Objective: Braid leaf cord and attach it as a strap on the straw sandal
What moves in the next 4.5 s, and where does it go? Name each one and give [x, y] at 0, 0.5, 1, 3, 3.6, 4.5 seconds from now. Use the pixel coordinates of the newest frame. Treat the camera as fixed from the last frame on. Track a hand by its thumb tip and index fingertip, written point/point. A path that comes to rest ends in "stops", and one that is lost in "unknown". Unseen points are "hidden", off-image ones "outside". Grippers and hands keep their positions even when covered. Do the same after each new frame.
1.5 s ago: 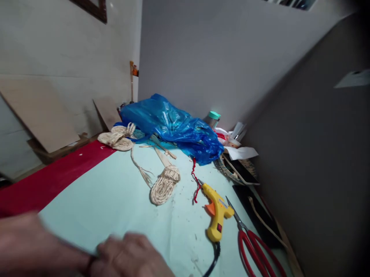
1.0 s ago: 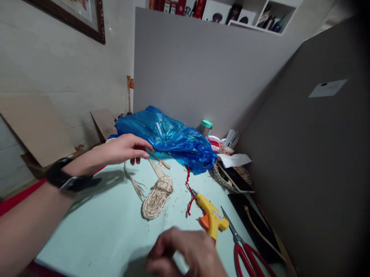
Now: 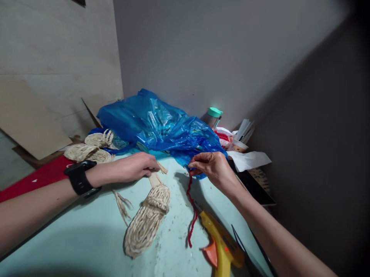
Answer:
braided leaf cord: [117, 196] [117, 196] [117, 196] [117, 196] [103, 174] [166, 182]
flat dried leaf strip: [154, 179] [157, 177] [156, 163] hidden hidden hidden
left hand: [154, 172]/[163, 174] [156, 169]/[159, 173] [151, 159]/[152, 163] [132, 171]/[129, 183] [110, 138]/[125, 138] [145, 179]/[148, 185]
right hand: [189, 163]/[189, 167] [184, 165]/[177, 166] [177, 169]/[171, 169] [133, 150]/[127, 153] [116, 195]/[118, 195] [184, 191]/[189, 198]

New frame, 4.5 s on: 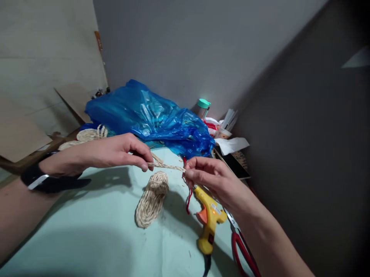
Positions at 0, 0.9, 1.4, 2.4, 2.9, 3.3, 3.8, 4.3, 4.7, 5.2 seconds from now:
braided leaf cord: [169, 166] [204, 190] [213, 197] [157, 210] [173, 203] [165, 240] [183, 260] [166, 229] [165, 224] [168, 230]
red-handled scissors: [238, 237] [238, 237] [238, 237] [238, 237] [238, 237] [238, 237] [238, 237] [248, 250] [239, 238] [238, 237]
left hand: [149, 166]/[152, 172] [168, 180]/[162, 195] [168, 189]/[179, 186] [161, 168]/[163, 180] [155, 175]/[160, 175] unknown
right hand: [185, 171]/[188, 176] [240, 200]/[239, 209] [255, 212]/[251, 219] unknown

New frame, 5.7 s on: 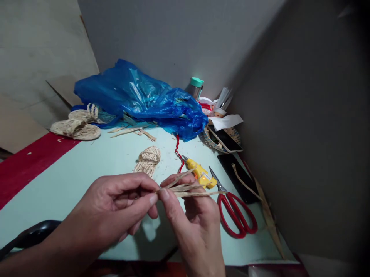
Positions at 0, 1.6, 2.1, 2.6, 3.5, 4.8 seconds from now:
braided leaf cord: [161, 190] [151, 190] [155, 163] [162, 171] [175, 179] [150, 160]
red-handled scissors: [230, 202] [226, 200] hidden hidden [183, 211] [230, 194]
left hand: [164, 196]/[162, 198] [154, 187]/[149, 203] [159, 161]/[150, 175] [166, 170]/[164, 179] [176, 176]/[174, 189] [166, 145]/[164, 137]
right hand: [162, 188]/[159, 192] [227, 212]/[230, 200] unknown

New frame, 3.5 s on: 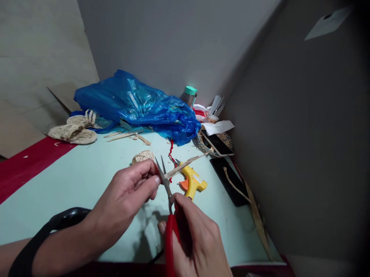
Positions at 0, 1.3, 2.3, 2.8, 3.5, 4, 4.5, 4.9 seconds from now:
woven straw sandal: [143, 158] [143, 158] [143, 158] [138, 173] [142, 174] [145, 175] [134, 184] [131, 181]
braided leaf cord: [162, 179] [136, 160] [174, 139] [191, 138] [181, 142] [178, 146] [167, 163] [141, 182]
red-handled scissors: [172, 212] [222, 197] stops
left hand: [163, 176]/[161, 188] [152, 147]/[149, 139] [151, 141]/[145, 146] [145, 161]/[144, 153] [153, 168]/[150, 155] [145, 158]/[153, 150] [150, 160]/[145, 156] [147, 160]/[142, 153]
right hand: [166, 224]/[170, 198] [140, 184]/[122, 173] [152, 139]/[153, 140] [169, 143]/[175, 145] [161, 152]/[163, 151] [161, 153]/[160, 153] [150, 158]/[148, 160] [148, 160]/[139, 160]

